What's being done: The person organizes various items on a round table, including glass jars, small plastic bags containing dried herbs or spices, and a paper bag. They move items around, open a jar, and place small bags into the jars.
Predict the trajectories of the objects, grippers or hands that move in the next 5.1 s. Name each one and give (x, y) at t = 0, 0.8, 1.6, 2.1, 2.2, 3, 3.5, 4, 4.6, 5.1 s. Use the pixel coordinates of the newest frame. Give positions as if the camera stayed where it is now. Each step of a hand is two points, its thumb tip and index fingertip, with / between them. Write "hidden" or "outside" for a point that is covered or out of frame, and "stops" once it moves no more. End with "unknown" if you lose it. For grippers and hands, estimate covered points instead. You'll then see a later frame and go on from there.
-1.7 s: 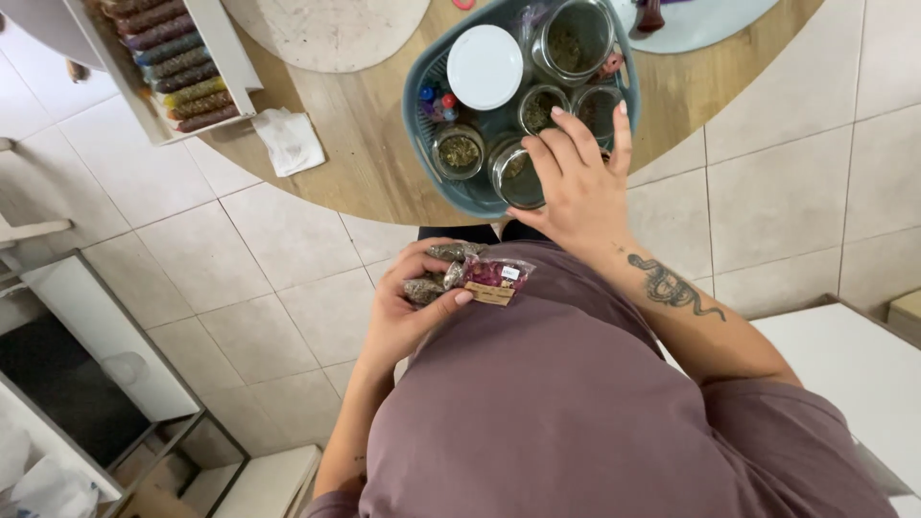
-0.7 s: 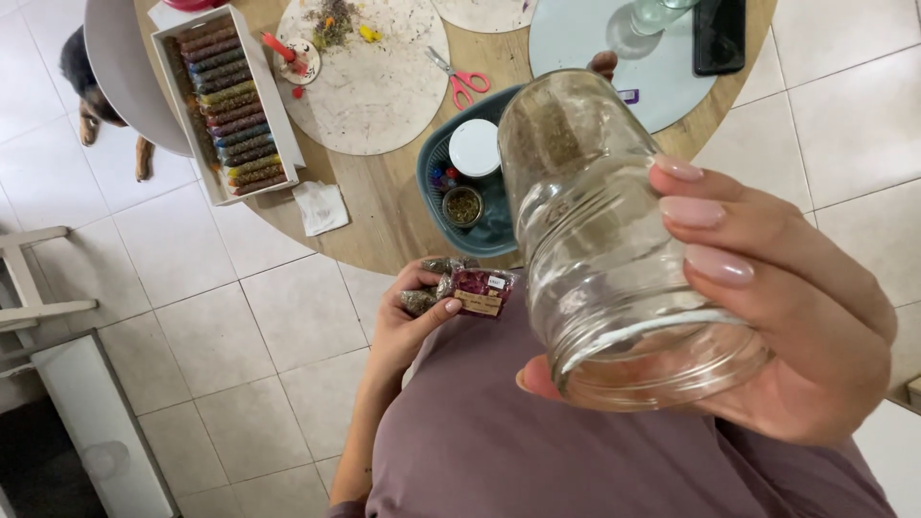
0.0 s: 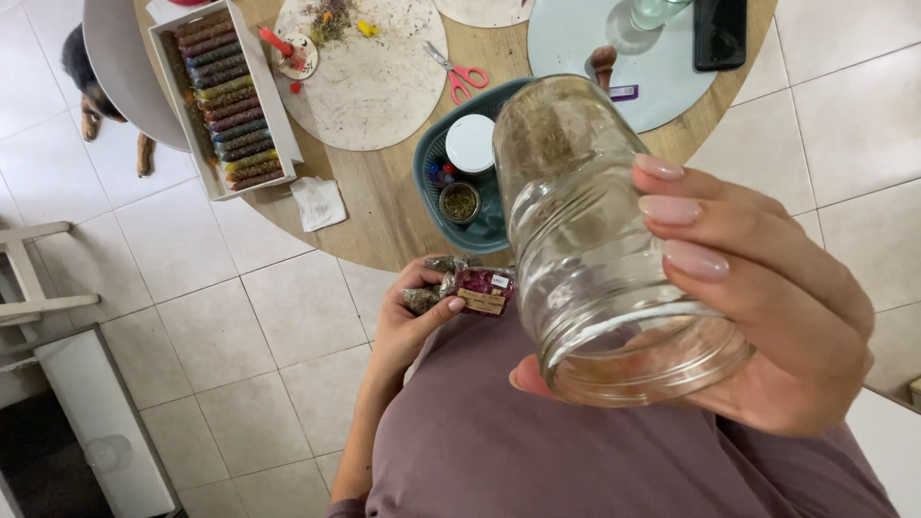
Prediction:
wide glass jar with a little dried herb: (610, 242) (603, 252) (570, 273) (589, 80) (505, 166) (465, 233) (468, 238) (470, 235) (488, 218) (481, 215)
bunch of small plastic herb packets: (460, 286) (459, 289) (449, 296) (443, 301) (439, 310) (420, 310) (418, 315) (419, 313) (391, 306) (397, 299)
left hand: (461, 299)/(451, 290) (460, 303)/(450, 292) (448, 312)/(437, 299) (438, 318)/(426, 306) (437, 321)/(427, 311) (425, 324)/(417, 313) (423, 327)/(415, 318) (424, 326)/(415, 318) (390, 319)/(378, 310) (400, 311)/(388, 302)
right hand: (521, 371)/(666, 250) (524, 374)/(657, 269) (486, 395)/(620, 292) (499, 124)/(646, 13) (485, 178)/(575, 57) (480, 326)/(524, 250) (484, 318)/(515, 243) (490, 297)/(511, 232) (464, 246)/(493, 178) (462, 239)/(477, 184)

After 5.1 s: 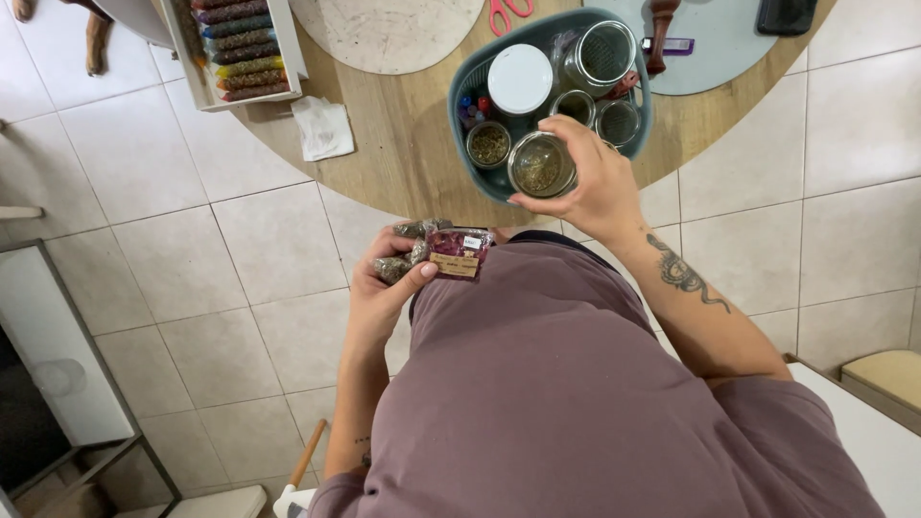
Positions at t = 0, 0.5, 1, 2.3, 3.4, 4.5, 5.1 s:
bunch of small plastic herb packets: (435, 250) (437, 242) (447, 229) (421, 228) (421, 243) (430, 181) (441, 117)
slim glass jar of yellowish dried herbs: (488, 142) (488, 142) (488, 142) (488, 142) (480, 143) (614, 59) (746, 92)
left hand: (439, 263)/(423, 252) (437, 255)/(423, 245) (447, 241)/(433, 231) (423, 241)/(412, 233) (423, 256)/(412, 246) (433, 179)/(424, 183) (445, 103)/(431, 76)
right hand: (512, 190)/(544, 129) (523, 185)/(558, 130) (505, 194)/(540, 137) (521, 196)/(535, 136) (494, 166)/(480, 127) (611, 80)/(644, 4) (736, 113)/(812, 55)

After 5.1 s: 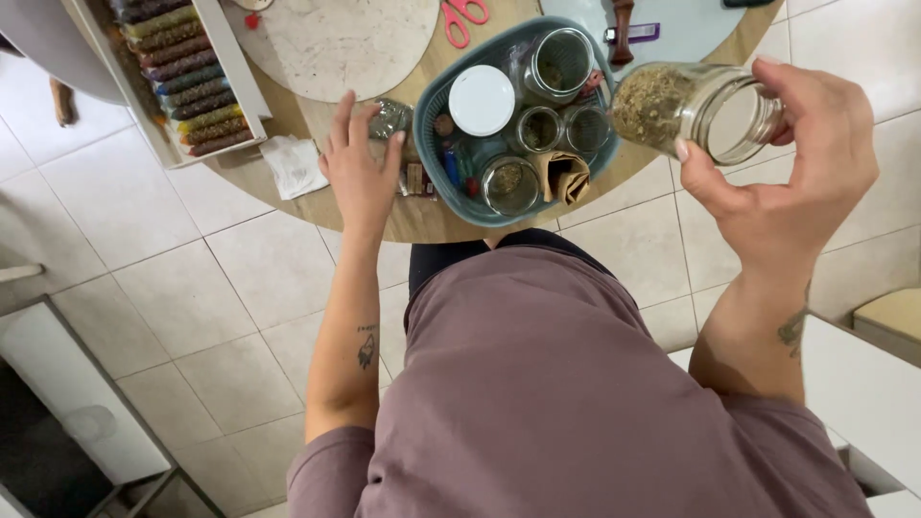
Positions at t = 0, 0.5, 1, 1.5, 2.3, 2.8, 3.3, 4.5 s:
slim glass jar of yellowish dried herbs: (696, 111) (739, 150) (764, 154) (751, 145) (751, 152) (701, 136) (651, 135) (652, 131)
slim glass jar of grey-green dried herbs: (540, 129) (541, 131) (553, 124) (530, 202) (535, 215) (358, 223) (356, 53) (376, 40)
left hand: (403, 135)/(385, 110) (520, 153)/(553, 109) (548, 155)/(564, 98) (530, 228)/(531, 171) (539, 238)/(529, 185) (371, 255)/(275, 209) (378, 61)/(321, 28) (511, 227)/(511, 152)
right hand: (689, 132)/(757, 72) (721, 166)/(794, 127) (747, 175)/(821, 140) (732, 161)/(808, 126) (729, 165)/(804, 135) (689, 157)/(767, 111) (649, 158)/(717, 110) (637, 146)/(660, 106)

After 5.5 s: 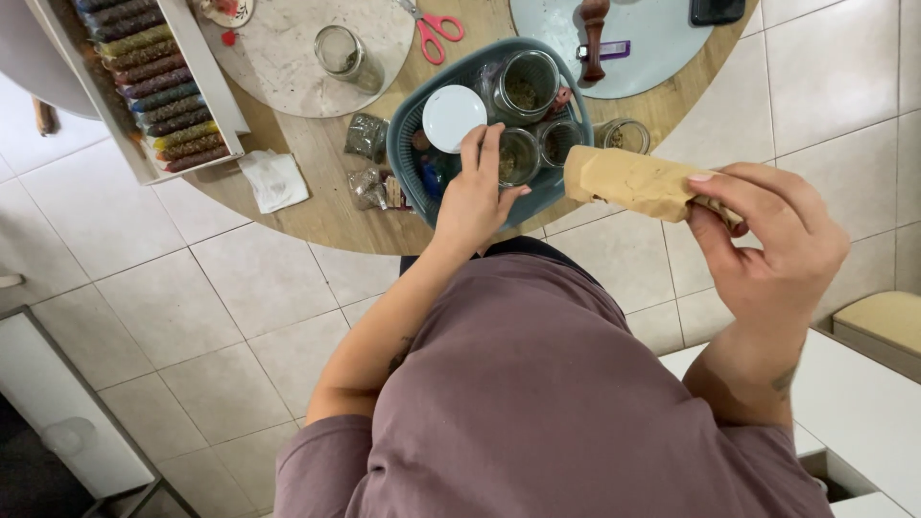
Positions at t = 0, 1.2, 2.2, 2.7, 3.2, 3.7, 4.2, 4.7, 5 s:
slim glass jar of yellowish dried herbs: (622, 138) (622, 138) (622, 138) (622, 138) (622, 138) (622, 138) (622, 138) (622, 150) (664, 208)
folded brown paper bag: (643, 186) (586, 212) (558, 191) (550, 194) stops
bunch of small red, blue and green sticks: (433, 176) (433, 176) (433, 176) (427, 173) (422, 170) (462, 193) (456, 208) (344, 223) (291, 218)
left hand: (526, 187)/(502, 130) (539, 221)/(553, 171) (496, 238)/(494, 222) (458, 187)/(456, 190) (465, 187)/(452, 180) (445, 193)/(464, 191) (461, 227)/(471, 190) (355, 237)/(346, 203) (297, 236)/(290, 203)
right hand: (697, 186)/(698, 183) (585, 222)/(584, 210) (551, 212)/(545, 193) (544, 215)/(545, 204) (544, 214)/(543, 200) (549, 192)/(552, 194) (515, 253)/(516, 184) (618, 174)/(618, 126) (652, 266)/(689, 171)

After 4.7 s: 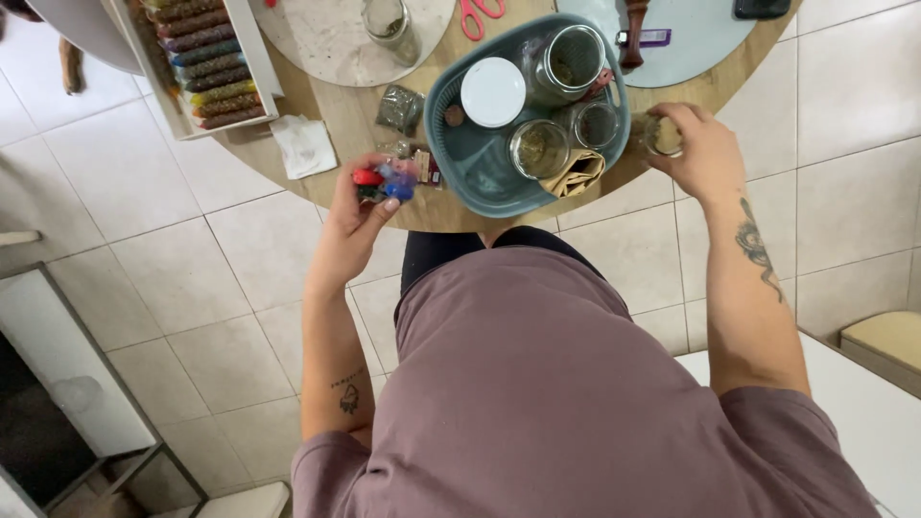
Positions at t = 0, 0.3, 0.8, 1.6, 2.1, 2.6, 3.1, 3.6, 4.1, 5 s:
slim glass jar of yellowish dried herbs: (658, 135) (706, 185) (461, 157) (461, 144) (470, 150) stops
slim glass jar of grey-green dried herbs: (389, 26) (389, 26) (389, 26) (389, 26) (389, 26) (397, 18) (519, 204) (508, 198) (503, 185) (499, 187)
bunch of small red, blue and green sticks: (383, 181) (325, 173) (233, 192) (283, 175) (295, 171) (283, 183) (403, 137) (482, 124) (487, 114) (481, 122)
left hand: (394, 194)/(388, 160) (336, 191)/(332, 157) (253, 212)/(252, 172) (295, 198)/(301, 157) (301, 188)/(308, 153) (298, 205)/(306, 175) (424, 160)/(411, 127) (457, 124)/(462, 123) (446, 119)/(465, 115) (453, 118)/(463, 119)
right hand: (651, 160)/(656, 110) (688, 243)/(737, 148) (478, 193)/(460, 154) (462, 162)/(451, 136) (433, 123)/(421, 77) (382, 45)/outside (490, 224)/(518, 182) (483, 211)/(508, 175) (478, 208)/(505, 166) (499, 185)/(523, 148)

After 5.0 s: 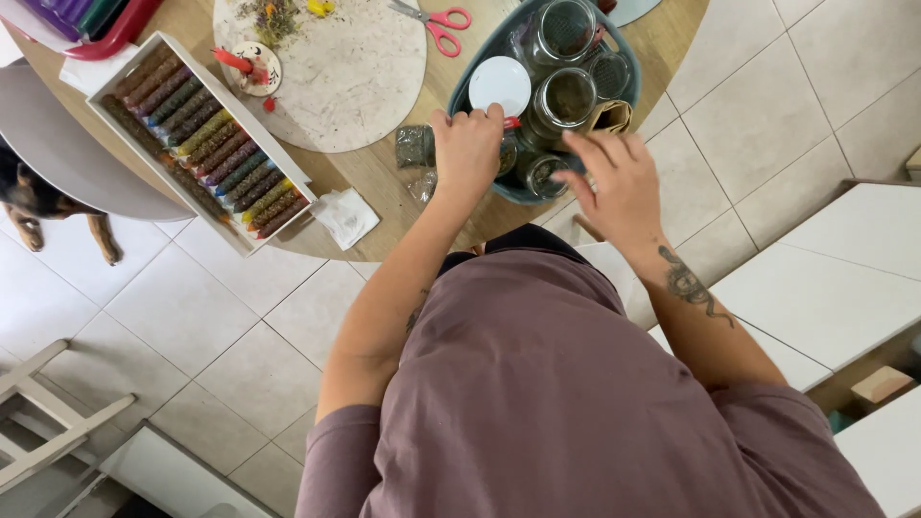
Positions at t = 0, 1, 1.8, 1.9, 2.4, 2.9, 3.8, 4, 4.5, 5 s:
slim glass jar of yellowish dried herbs: (507, 152) (507, 152) (530, 167) (533, 167) (524, 169) stops
slim glass jar of grey-green dried herbs: (545, 174) (538, 175) (656, 170) (665, 166) (682, 160) (674, 152) (676, 186) (674, 183) (680, 182) (702, 16)
bunch of small red, blue and green sticks: (508, 125) (508, 120) (526, 146) (530, 145) (395, 112) (405, 98) (423, 115) stops
glass jar with white lid: (499, 88) (499, 88) (499, 88) (499, 88) (499, 88) (499, 88) (507, 84) (509, 85) (512, 108) (510, 98)
left hand: (478, 134)/(489, 130) (481, 133)/(489, 127) (523, 164)/(510, 141) (527, 164)/(513, 143) (445, 128)/(401, 107) (419, 109)/(394, 71) (508, 114)/(544, 31) (511, 111)/(542, 29) (511, 139)/(547, 71) (507, 148)/(522, 74)
right hand: (554, 172)/(564, 128) (525, 204)/(548, 152) (676, 178)/(708, 152) (684, 176)/(715, 149) (705, 171)/(740, 147) (699, 162)/(727, 140) (669, 197)/(699, 173) (672, 195)/(698, 172) (681, 192)/(707, 173) (702, 36)/outside

